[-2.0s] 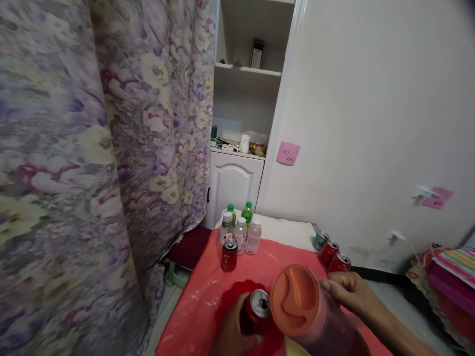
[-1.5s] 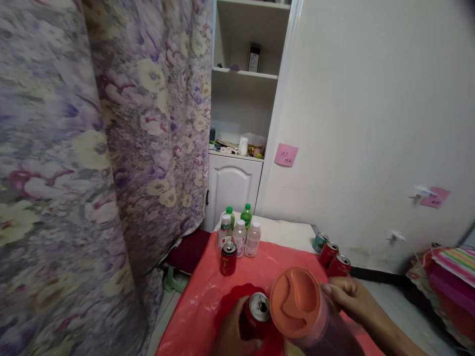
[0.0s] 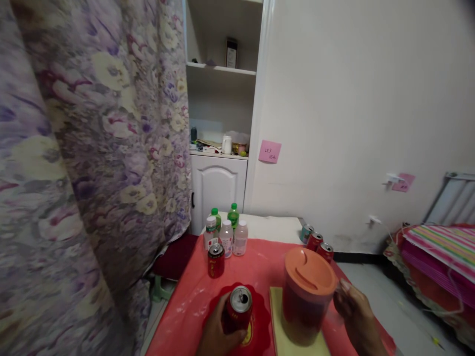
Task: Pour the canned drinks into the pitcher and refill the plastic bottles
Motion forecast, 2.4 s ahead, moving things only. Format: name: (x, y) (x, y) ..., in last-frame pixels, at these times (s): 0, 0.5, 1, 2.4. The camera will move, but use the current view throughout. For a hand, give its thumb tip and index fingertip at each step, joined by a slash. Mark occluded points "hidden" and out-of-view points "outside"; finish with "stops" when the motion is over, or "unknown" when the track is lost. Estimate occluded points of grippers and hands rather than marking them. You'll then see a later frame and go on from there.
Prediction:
right hand: (342, 284)/(345, 303) (340, 291)/(342, 311) (344, 295)/(334, 303) outside/(253, 314)

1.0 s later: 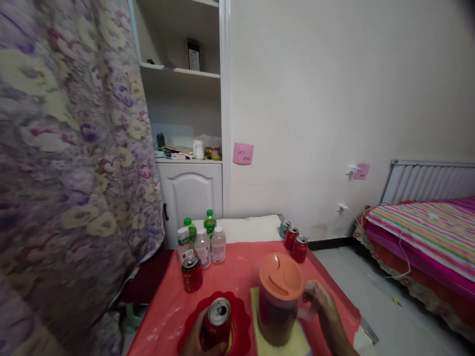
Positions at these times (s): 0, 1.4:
left hand: (223, 340)/(213, 308) outside/(213, 315)
right hand: (312, 286)/(305, 296) outside/(232, 325)

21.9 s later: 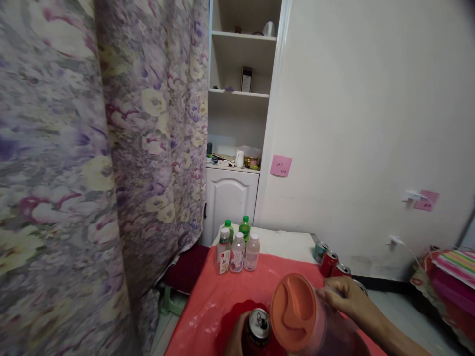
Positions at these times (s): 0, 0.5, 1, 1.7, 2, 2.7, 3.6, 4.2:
right hand: (312, 287)/(334, 306) (314, 288)/(336, 305) (315, 287)/(339, 302) (313, 287)/(337, 302) (313, 288)/(338, 303) (311, 288)/(336, 304) (316, 290)/(337, 310) (332, 294)/(345, 322)

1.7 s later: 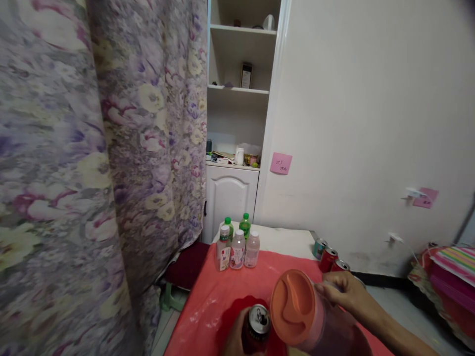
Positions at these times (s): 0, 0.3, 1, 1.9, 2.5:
right hand: (311, 283)/(335, 298) (312, 284)/(337, 299) (309, 284)/(334, 300) (314, 286)/(336, 306) (330, 290)/(343, 317)

